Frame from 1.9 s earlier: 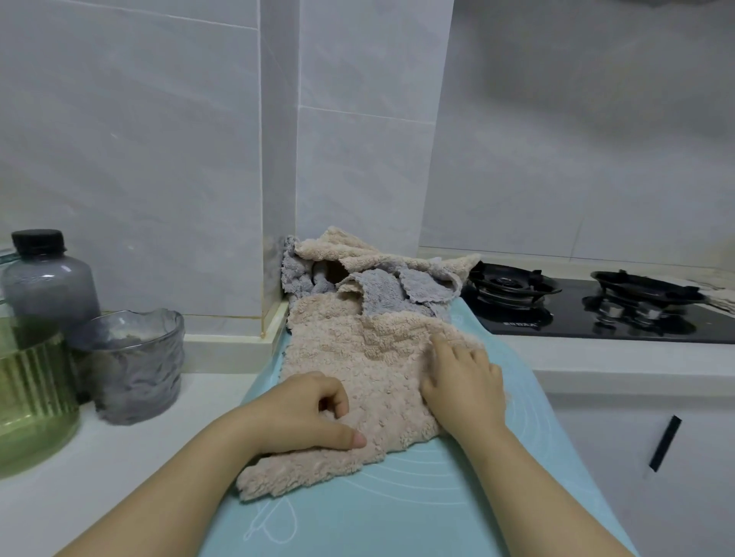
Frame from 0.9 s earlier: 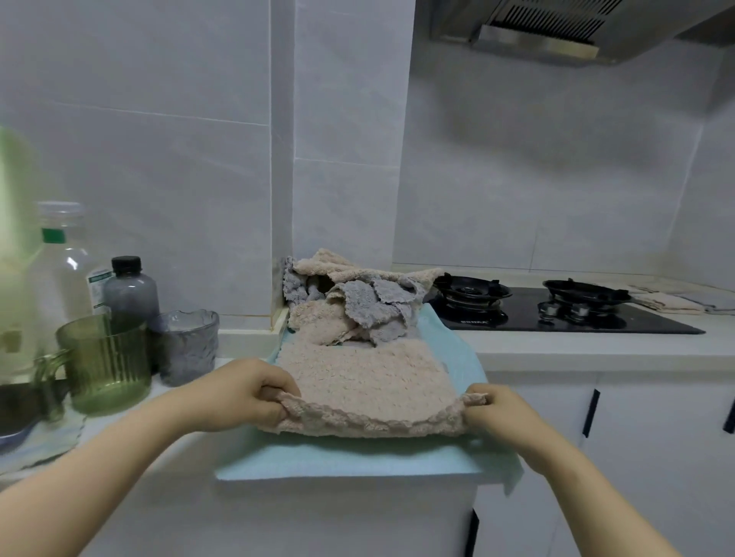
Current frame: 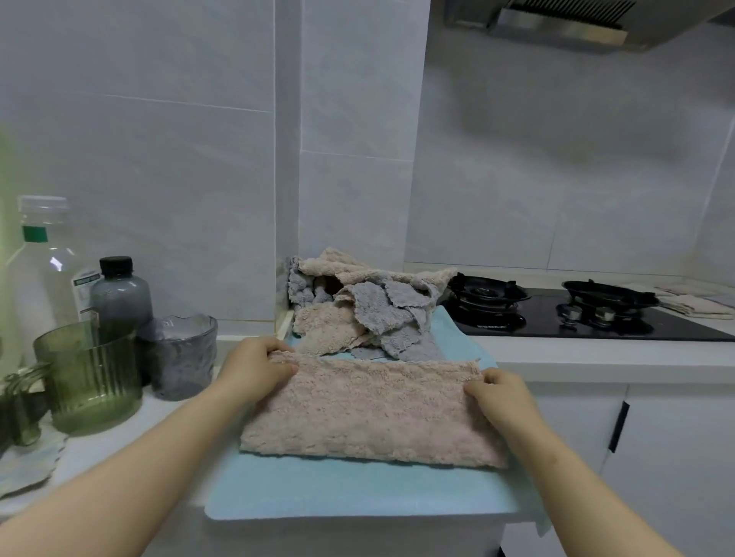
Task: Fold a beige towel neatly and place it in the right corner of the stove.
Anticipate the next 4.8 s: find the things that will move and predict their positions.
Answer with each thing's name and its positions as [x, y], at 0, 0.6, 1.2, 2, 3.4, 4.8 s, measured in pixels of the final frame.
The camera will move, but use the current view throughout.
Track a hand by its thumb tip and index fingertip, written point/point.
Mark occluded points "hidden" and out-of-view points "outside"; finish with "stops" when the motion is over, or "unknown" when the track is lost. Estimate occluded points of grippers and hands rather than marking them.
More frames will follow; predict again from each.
beige towel: [374, 410] [369, 418] [368, 408] [372, 402] [391, 400] [324, 390]
left hand: [295, 368]/[293, 354] [306, 372]/[304, 359] [303, 351]/[303, 350] [298, 351]/[300, 346] [379, 389]/[381, 358] [305, 372]/[304, 352]
right hand: [470, 388]/[478, 395] [446, 381]/[452, 380] [448, 371]/[439, 366] [459, 364]/[444, 359] [466, 401]/[477, 409] [348, 371]/[352, 347]

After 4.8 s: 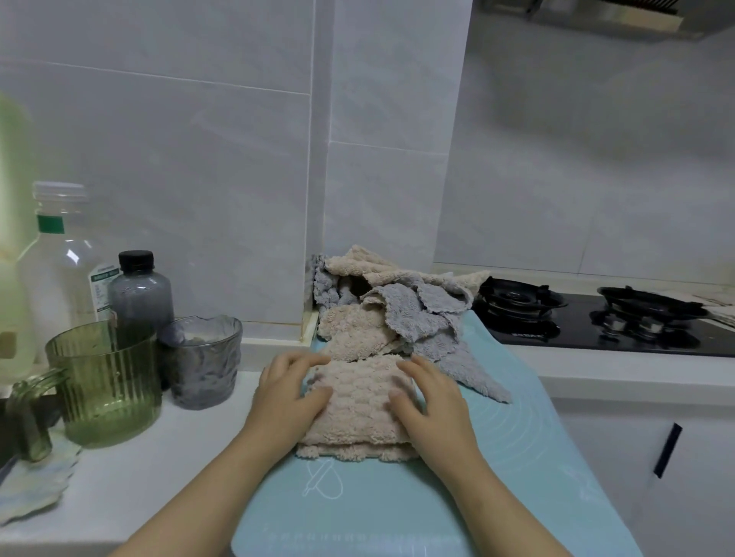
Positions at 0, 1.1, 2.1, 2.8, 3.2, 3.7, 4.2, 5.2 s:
beige towel: [358, 407] [360, 406] [362, 417] [551, 383] outside outside outside outside
left hand: [339, 386]/[336, 362] [332, 408]/[322, 387] [343, 407]/[346, 385] [538, 352]/[525, 327] outside outside outside outside
right hand: [387, 386]/[388, 358] [386, 403]/[401, 405] [391, 402]/[382, 382] [604, 364]/[593, 345] outside outside outside outside

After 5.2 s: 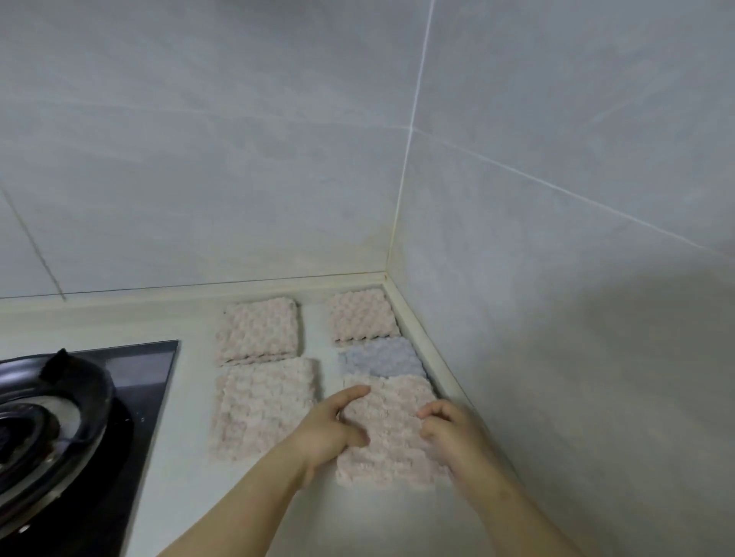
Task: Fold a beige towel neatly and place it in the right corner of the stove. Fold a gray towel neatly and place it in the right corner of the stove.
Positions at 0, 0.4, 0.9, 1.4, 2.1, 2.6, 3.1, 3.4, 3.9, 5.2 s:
beige towel: [389, 431] [427, 486] [448, 545] [445, 545] [445, 545] outside outside outside hidden hidden
small folded gray towel: [381, 359] [381, 359] [381, 359] [393, 392] [396, 380] [399, 387] [399, 387] [399, 387] hidden hidden
left hand: [366, 445]/[374, 392] [403, 479]/[403, 460] [430, 556]/[427, 487] [387, 416]/[371, 383] [383, 414]/[383, 379] [419, 515]/[398, 479] [374, 427]/[371, 423] [180, 459]/[181, 453] unknown
right hand: [421, 431]/[417, 421] [456, 477]/[462, 479] [470, 501]/[471, 489] [462, 458]/[460, 452] [447, 433]/[443, 425] [448, 480]/[445, 460] [412, 447]/[407, 435] [222, 459]/[216, 452] unknown

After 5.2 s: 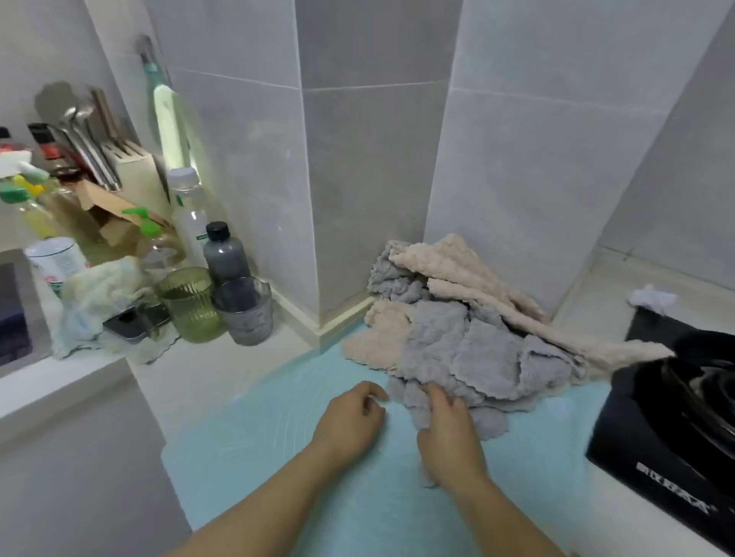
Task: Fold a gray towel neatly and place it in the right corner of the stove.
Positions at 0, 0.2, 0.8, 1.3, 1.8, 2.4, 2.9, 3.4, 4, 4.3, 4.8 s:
gray towel: [442, 362] [426, 351] [356, 392] [283, 449] [287, 433] [290, 471] [301, 467] [275, 470] [270, 490] [249, 491] [316, 433]
left hand: [376, 402]/[388, 399] [364, 382]/[379, 380] [368, 384]/[395, 344] [293, 403]/[262, 406] [295, 422]/[305, 413] [243, 441]/[279, 437] [301, 430]/[320, 376] [280, 426]/[298, 393] [285, 430]/[288, 416] [263, 381]/[250, 372] [316, 323]/[322, 294]
right hand: [433, 424]/[425, 376] [420, 404]/[441, 374] [387, 373]/[401, 358] [333, 473]/[322, 469] [264, 472]/[288, 429] [331, 514]/[339, 483] [319, 497]/[364, 477] [324, 505]/[314, 492] [319, 534]/[295, 512] [293, 493]/[265, 508] [386, 463]/[390, 444]

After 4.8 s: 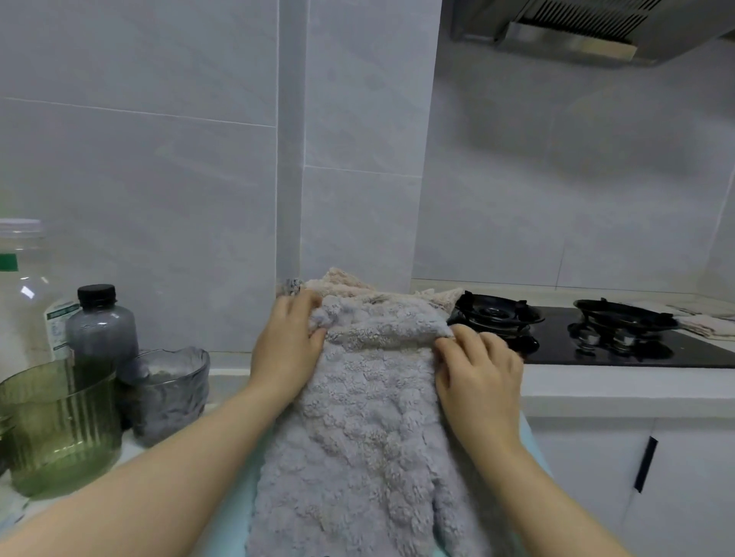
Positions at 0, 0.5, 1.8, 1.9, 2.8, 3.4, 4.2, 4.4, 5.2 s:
gray towel: [367, 425] [363, 435] [366, 429] [365, 433] outside [371, 498] [367, 502] [367, 502] [380, 409]
left hand: [322, 322]/[318, 293] [365, 456]/[362, 417] [274, 482]/[301, 475] [273, 488]/[289, 476] [262, 464]/[263, 486] [283, 419]/[286, 424] [287, 429]/[262, 443] [283, 429]/[262, 438] [254, 351]/[239, 345]
right hand: [448, 371]/[444, 355] [395, 438]/[396, 427] [486, 492]/[462, 477] [490, 497]/[474, 493] [532, 522]/[547, 550] [472, 440]/[472, 458] [460, 444]/[460, 449] [458, 451]/[462, 460] [501, 366]/[514, 353]

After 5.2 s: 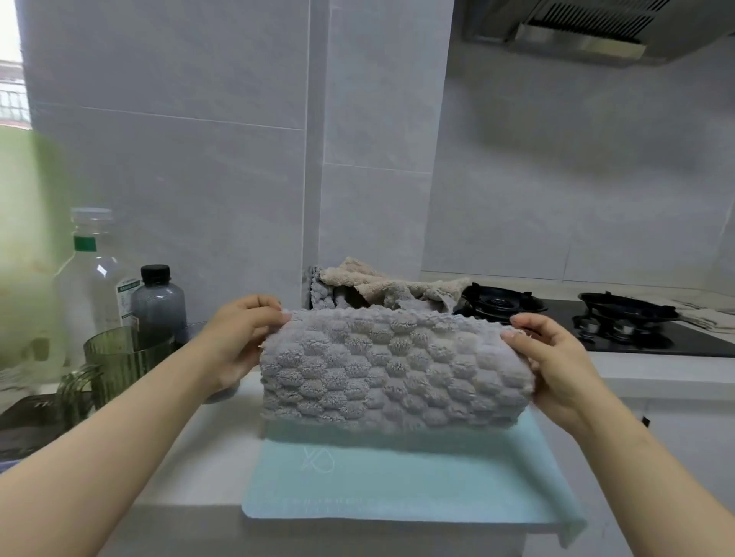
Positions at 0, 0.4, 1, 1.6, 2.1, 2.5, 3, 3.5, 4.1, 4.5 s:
gray towel: [394, 368] [387, 423] [398, 427] [373, 427] [323, 427] [331, 418] [326, 423] [331, 426] [330, 420] [333, 411]
left hand: [289, 319]/[279, 312] [286, 370]/[302, 355] [396, 416]/[395, 381] [327, 393]/[338, 374] [293, 359]/[310, 357] [313, 390]/[317, 377] [311, 373]/[322, 349] [315, 404]/[321, 382] [317, 408]/[317, 381] [323, 407]/[311, 356]
right hand: [498, 335]/[508, 323] [471, 368]/[478, 351] [456, 420]/[483, 424] [449, 399]/[457, 395] [317, 378]/[312, 371] [363, 377]/[358, 386] [347, 380]/[346, 361] [346, 407]/[350, 386] [345, 406]/[367, 390] [356, 411]/[362, 354]

